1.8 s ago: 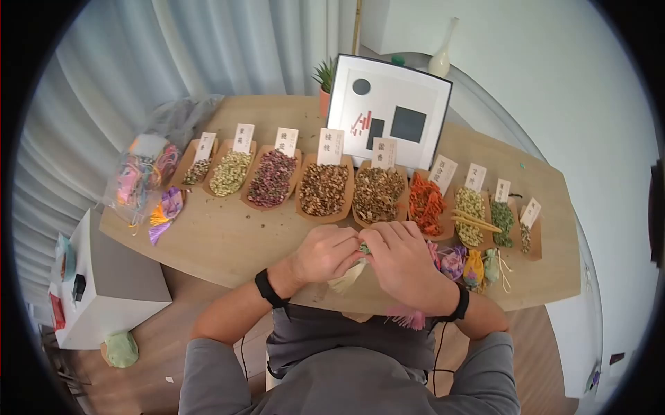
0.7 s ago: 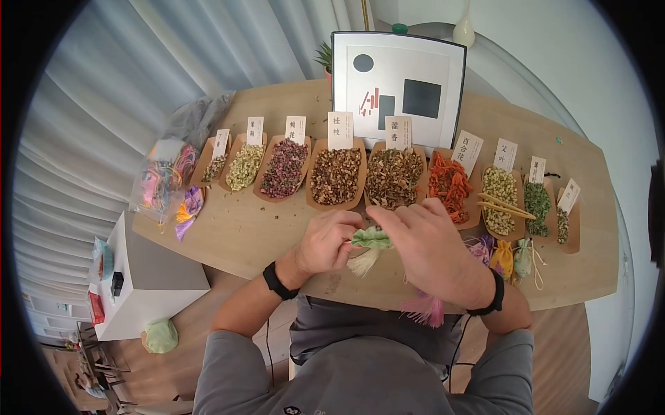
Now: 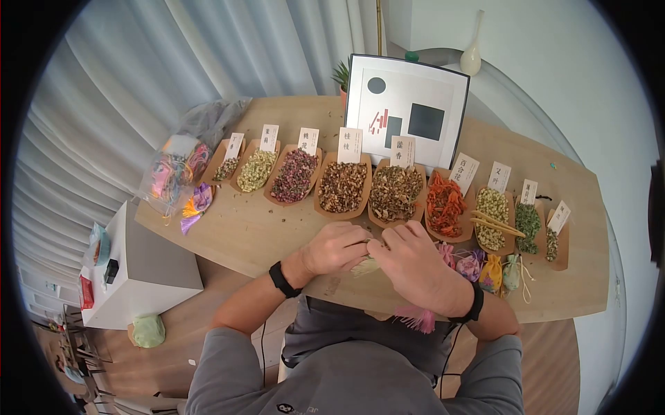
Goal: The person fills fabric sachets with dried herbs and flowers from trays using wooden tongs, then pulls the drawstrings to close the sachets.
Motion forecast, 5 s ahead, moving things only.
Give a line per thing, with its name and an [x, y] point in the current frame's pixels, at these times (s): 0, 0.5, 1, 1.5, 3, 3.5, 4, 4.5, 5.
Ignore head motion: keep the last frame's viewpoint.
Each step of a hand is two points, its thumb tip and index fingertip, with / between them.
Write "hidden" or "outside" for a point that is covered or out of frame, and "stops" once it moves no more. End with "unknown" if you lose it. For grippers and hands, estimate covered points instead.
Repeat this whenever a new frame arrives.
light green sachet with cream tassel: [370, 255] [373, 251] [376, 251] [382, 258] [368, 243] [366, 226] [426, 212] [504, 200] [503, 218]
wooden tongs: [498, 224] [498, 224] [498, 224] [498, 224] [498, 224] [488, 221] [509, 201] [529, 180] [526, 183]
left hand: [367, 256]/[366, 247] [365, 258]/[365, 249] [367, 261]/[361, 254] [361, 261]/[365, 255] [382, 271]/[387, 245] [389, 253]/[391, 223] [429, 244]/[434, 202] [488, 188]/[507, 176] [493, 201]/[510, 197]
right hand: [389, 258]/[379, 247] [385, 277]/[382, 262] [390, 265]/[388, 259] [412, 267]/[403, 260] [405, 262]/[398, 240] [510, 227]/[508, 222] [512, 215]/[512, 209] [539, 201]/[542, 195] [535, 205]/[539, 199]

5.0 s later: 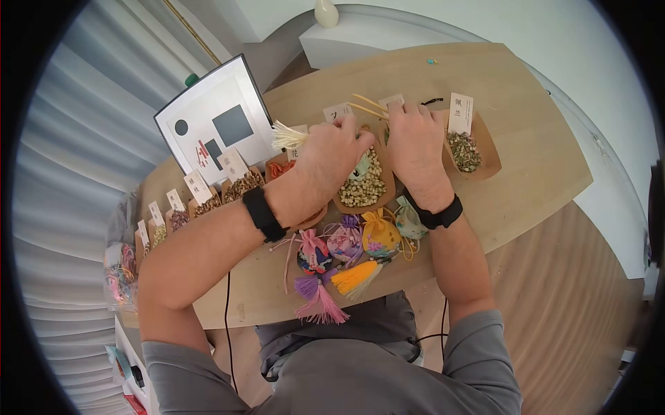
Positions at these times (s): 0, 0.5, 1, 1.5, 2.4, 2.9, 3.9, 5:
light green sachet with cream tassel: [361, 164] [356, 162] [354, 167] [353, 162] [307, 134] [325, 130] [333, 130] [329, 135]
wooden tongs: [372, 107] [370, 109] [369, 110] [371, 109] [348, 118] [358, 127] [371, 136] [367, 142]
left hand: [336, 155]/[354, 136] [325, 156]/[343, 135] [324, 158]/[342, 136] [320, 159]/[336, 133] [304, 153]/[291, 122] [301, 139]/[312, 113] [322, 118]/[307, 114] [318, 117]/[307, 116]
right hand: [396, 124]/[396, 114] [394, 124]/[395, 120] [389, 126]/[393, 120] [393, 128]/[395, 119] [364, 130]/[376, 125] [359, 135]/[369, 131] [367, 141]/[375, 138] [371, 146]/[377, 143]

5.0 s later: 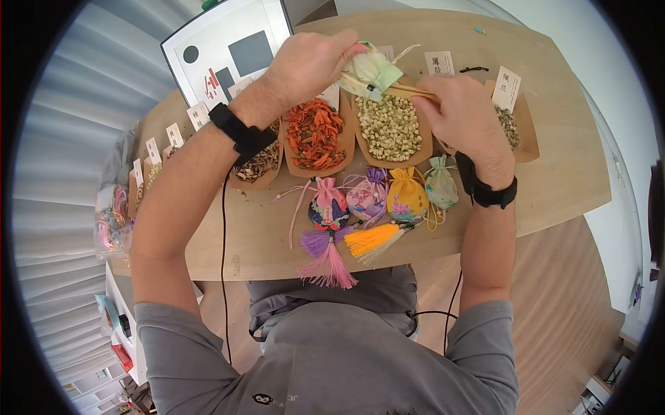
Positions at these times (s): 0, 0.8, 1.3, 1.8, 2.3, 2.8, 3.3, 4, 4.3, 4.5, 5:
light green sachet with cream tassel: [370, 74] [352, 68] [387, 76] [360, 65] [373, 70] [387, 86] [383, 80] [365, 76] [346, 63] [333, 58] [342, 63]
wooden tongs: [410, 91] [444, 64] [390, 98] [396, 90] [408, 76] [394, 82] [392, 87] [397, 93] [403, 99] [401, 102] [403, 93]
left hand: [362, 50]/[347, 48] [330, 40]/[329, 60] [371, 56]/[359, 66] [344, 43]/[333, 53] [355, 41]/[355, 60] [383, 69]/[376, 64] [372, 57]/[363, 58] [352, 55]/[340, 54] [333, 47]/[321, 47] [318, 43]/[310, 44] [327, 43]/[319, 44]
right hand: [417, 96]/[424, 94] [448, 75]/[447, 67] [397, 105]/[402, 87] [412, 101]/[399, 88] [401, 89]/[396, 71] [404, 96]/[407, 83] [402, 100]/[403, 90] [394, 103]/[397, 98] [406, 114]/[413, 110] [406, 114]/[407, 102] [396, 105]/[399, 99]

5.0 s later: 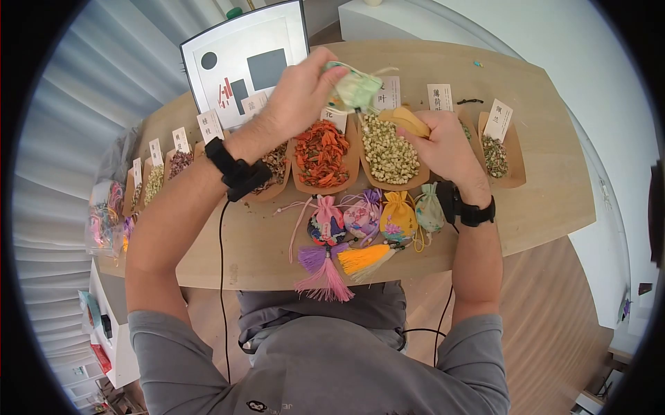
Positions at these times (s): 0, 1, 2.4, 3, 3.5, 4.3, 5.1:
light green sachet with cream tassel: [354, 89] [217, 214] [207, 233] [224, 245] [210, 242] [211, 245] [200, 227]
wooden tongs: [406, 121] [227, 175] [199, 223] [201, 232] [192, 215] [191, 225] [343, 161]
left hand: [344, 70]/[335, 69] [174, 223]/[165, 195] [203, 269]/[205, 262] [203, 269]/[212, 259] [203, 244]/[212, 231] [194, 274]/[195, 263] [214, 268]/[204, 227]
right hand: [399, 132]/[402, 127] [232, 200]/[230, 187] [213, 236]/[203, 218] [220, 238]/[204, 219] [193, 239]/[187, 217] [205, 237]/[208, 225] [349, 184]/[348, 154]

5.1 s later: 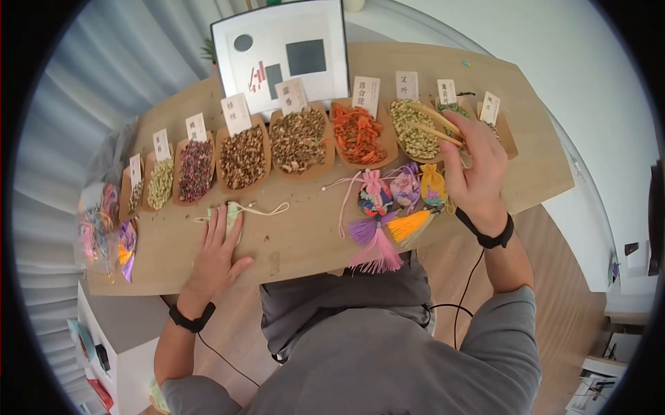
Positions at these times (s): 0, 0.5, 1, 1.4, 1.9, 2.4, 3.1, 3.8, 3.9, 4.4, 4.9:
wooden tongs: [437, 123] [435, 157] [437, 147] [416, 146] [317, 203] [357, 189] stops
pink and blue sachet with pink tassel: [374, 194] [374, 194] [375, 194] [278, 212] [237, 232] [259, 223] [240, 199] [241, 248] [240, 247] [245, 249] [255, 251]
left hand: [251, 261]/[238, 215] [309, 226]/[305, 205] [371, 214]/[363, 185] [278, 230]/[265, 212] [237, 247]/[227, 233] [248, 233]/[244, 216] [223, 214]/[185, 193] [236, 269]/[227, 258] [232, 266]/[225, 261] [234, 265]/[240, 255] [290, 259]/[232, 209]
right hand: [440, 140]/[446, 117] [444, 161]/[450, 139] [441, 157]/[448, 139] [433, 152]/[433, 137] [346, 202]/[337, 197] [275, 220]/[260, 198] [268, 190]/[231, 156] [270, 241]/[262, 235] [271, 240]/[263, 234] [273, 245]/[259, 234] [281, 260]/[278, 249]

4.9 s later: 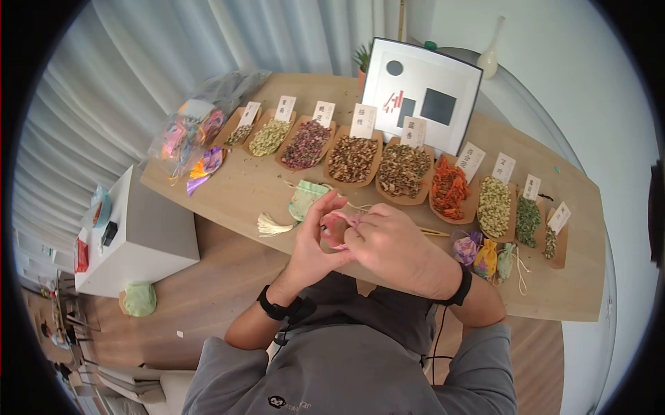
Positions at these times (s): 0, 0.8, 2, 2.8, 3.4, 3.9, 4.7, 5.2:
pink and blue sachet with pink tassel: [339, 230] [340, 216] [407, 162] [403, 156] [419, 158] [416, 155] [421, 127] [413, 130]
left hand: [359, 253]/[334, 191] [350, 235]/[356, 216] [384, 160]/[415, 138] [384, 156]/[404, 131] [412, 183]/[434, 142] [415, 184]/[425, 140] [409, 144]/[431, 95] [416, 100]/[421, 119]
right hand: [355, 248]/[358, 239] [367, 242]/[366, 226] [468, 149]/[471, 150] [461, 150]/[465, 150] [438, 147]/[436, 142] [433, 140]/[436, 140] [427, 155]/[429, 137] [416, 163]/[416, 144]

